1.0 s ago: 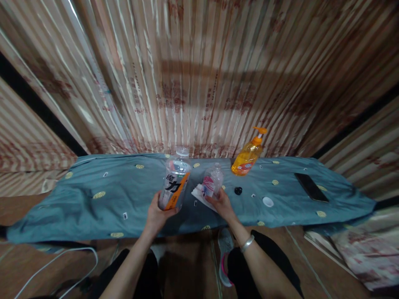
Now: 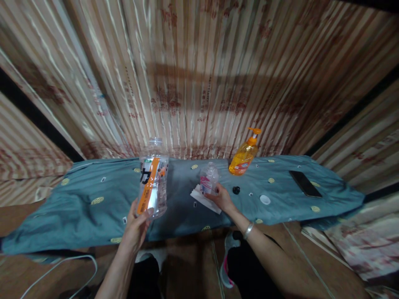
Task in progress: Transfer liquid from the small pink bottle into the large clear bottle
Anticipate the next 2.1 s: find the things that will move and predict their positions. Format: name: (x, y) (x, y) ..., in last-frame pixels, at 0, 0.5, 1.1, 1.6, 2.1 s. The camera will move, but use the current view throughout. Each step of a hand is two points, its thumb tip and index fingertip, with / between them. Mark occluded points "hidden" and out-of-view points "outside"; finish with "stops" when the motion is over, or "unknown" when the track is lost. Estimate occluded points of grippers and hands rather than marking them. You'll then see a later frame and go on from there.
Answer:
large clear bottle with orange label: (153, 182) (165, 195) stops
left hand: (155, 208)/(146, 197) (149, 216)/(146, 205) (144, 209)/(144, 202) (143, 208)/(144, 201) (142, 209)/(141, 199)

